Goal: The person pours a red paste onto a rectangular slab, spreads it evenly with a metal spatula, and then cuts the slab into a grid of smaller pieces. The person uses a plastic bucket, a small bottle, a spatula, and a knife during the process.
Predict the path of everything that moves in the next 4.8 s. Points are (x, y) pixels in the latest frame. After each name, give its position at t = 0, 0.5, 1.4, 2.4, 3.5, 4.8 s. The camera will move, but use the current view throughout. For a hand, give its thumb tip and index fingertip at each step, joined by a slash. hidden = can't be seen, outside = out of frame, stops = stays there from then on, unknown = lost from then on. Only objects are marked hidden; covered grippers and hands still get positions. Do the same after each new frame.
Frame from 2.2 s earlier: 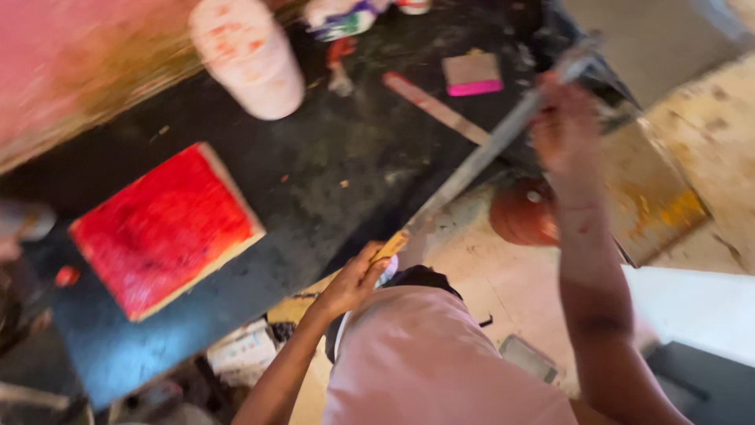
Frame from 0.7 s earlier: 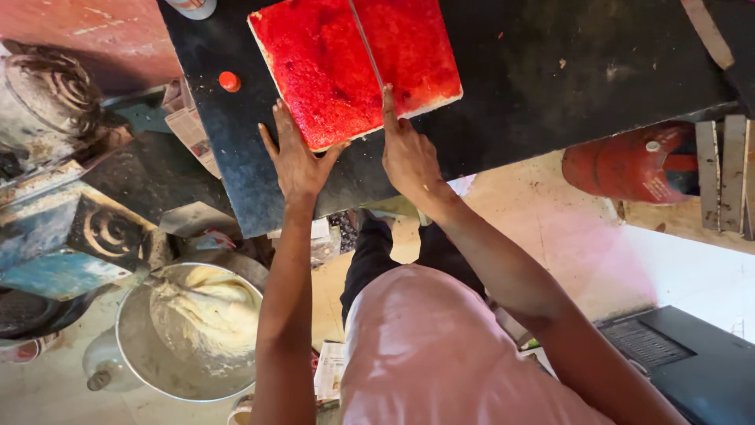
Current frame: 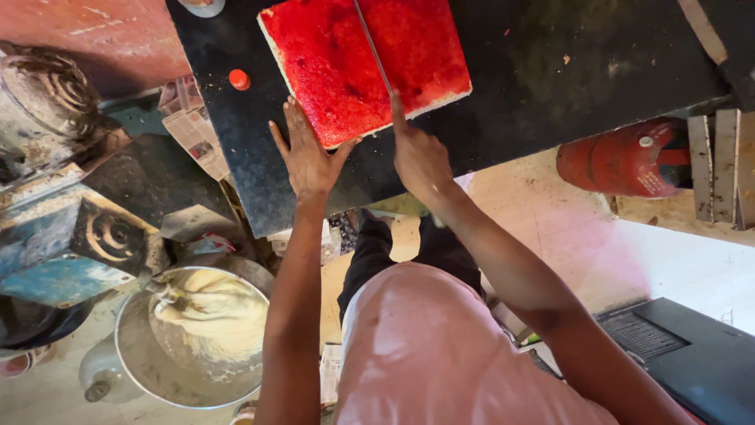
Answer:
long knife with wooden handle: (387, 85) (399, 123) (447, 224) (347, 98) (389, 183) (435, 84)
left hand: (360, 139)/(292, 103) (358, 138)/(291, 104) (357, 145)/(294, 98) (357, 148)/(298, 99) (357, 142)/(293, 93) (358, 119)/(417, 104)
right hand: (407, 152)/(403, 95) (419, 164)/(408, 110) (467, 279)/(470, 245) (370, 167)/(369, 109) (403, 230)/(401, 196) (438, 134)/(442, 77)

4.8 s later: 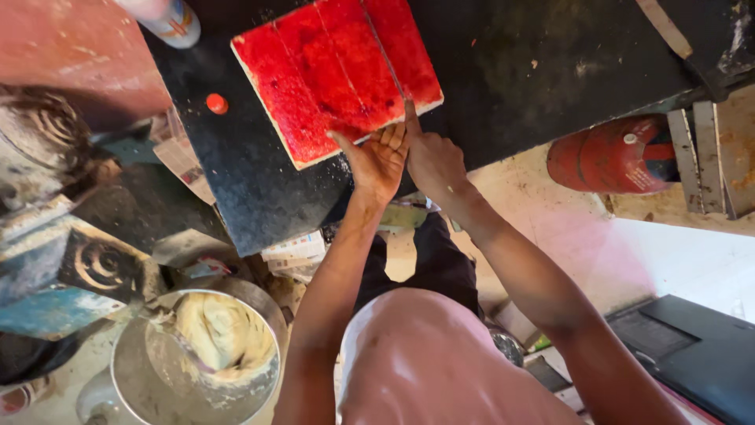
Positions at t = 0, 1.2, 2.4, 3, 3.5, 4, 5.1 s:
long knife with wooden handle: (402, 94) (515, 86) outside outside (424, 76) (313, 49) (319, 71)
red-topped rectangular cake slab: (337, 73) (337, 73) (336, 16) (339, 52) stops
left hand: (331, 132)/(390, 114) (238, 135)/(237, 123) (362, 142)/(290, 145) (347, 151)/(299, 102) (343, 148)/(297, 94) (337, 150)/(304, 96) (335, 151)/(304, 99)
right hand: (412, 143)/(411, 86) (532, 151)/(531, 122) (393, 49)/outside (552, 36)/outside (435, 127)/(441, 71) (331, 114)/(324, 54) (334, 126)/(331, 71)

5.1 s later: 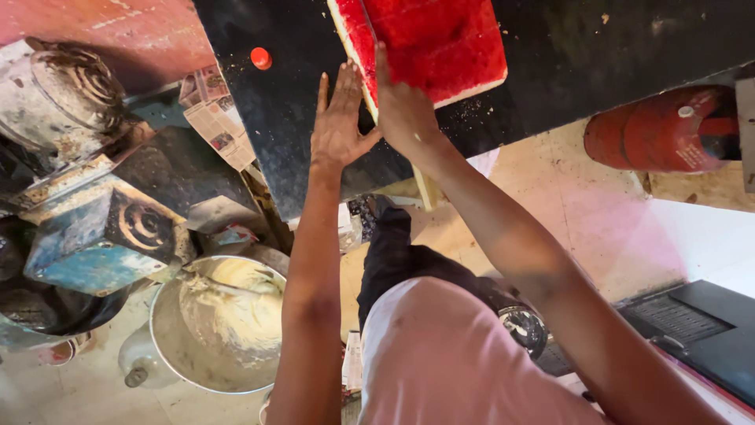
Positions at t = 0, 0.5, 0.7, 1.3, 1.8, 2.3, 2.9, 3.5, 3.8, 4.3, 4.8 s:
long knife with wooden handle: (374, 35) (392, 88) (404, 127) (436, 214) (416, 45) (396, 6) (399, 9) (403, 30) (417, 69) (432, 135) (479, 218)
left hand: (386, 126)/(354, 67) (391, 128)/(351, 75) (389, 128)/(352, 76) (392, 129)/(351, 73) (402, 126)/(335, 67) (401, 123)/(332, 65) (402, 121)/(333, 64) (400, 117)/(333, 64) (399, 118)/(335, 65) (398, 116)/(334, 64) (395, 145)/(360, 122)
right hand: (385, 99)/(387, 35) (407, 154)/(407, 101) (419, 180)/(416, 127) (446, 262)/(450, 224) (429, 121)/(435, 58) (414, 80)/(413, 13) (414, 84)/(414, 17) (423, 111)/(420, 48) (438, 148)/(435, 87) (443, 176)/(440, 129) (502, 264)/(505, 231)

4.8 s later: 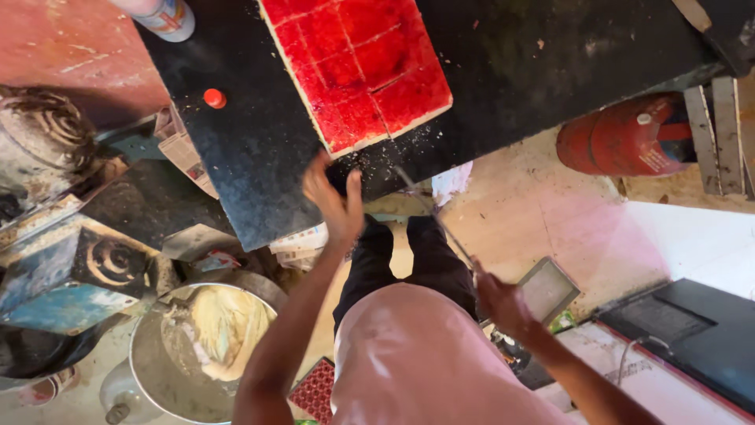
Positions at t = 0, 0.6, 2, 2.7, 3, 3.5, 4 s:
long knife with wooden handle: (453, 236) (391, 13) (416, 98) (446, 179) (487, 213) (328, 29) (331, 36)
left hand: (360, 172)/(327, 152) (396, 144)/(404, 130) (386, 124)/(397, 115) (417, 107)/(428, 108) (359, 150)/(385, 142) (310, 152)/(359, 144) (309, 151)/(359, 139)
right hand: (478, 281)/(477, 248) (405, 84)/(403, 19) (443, 158)/(432, 105) (460, 229)/(458, 193) (493, 254)/(499, 220) (351, 92)/(344, 31) (351, 95)/(346, 40)

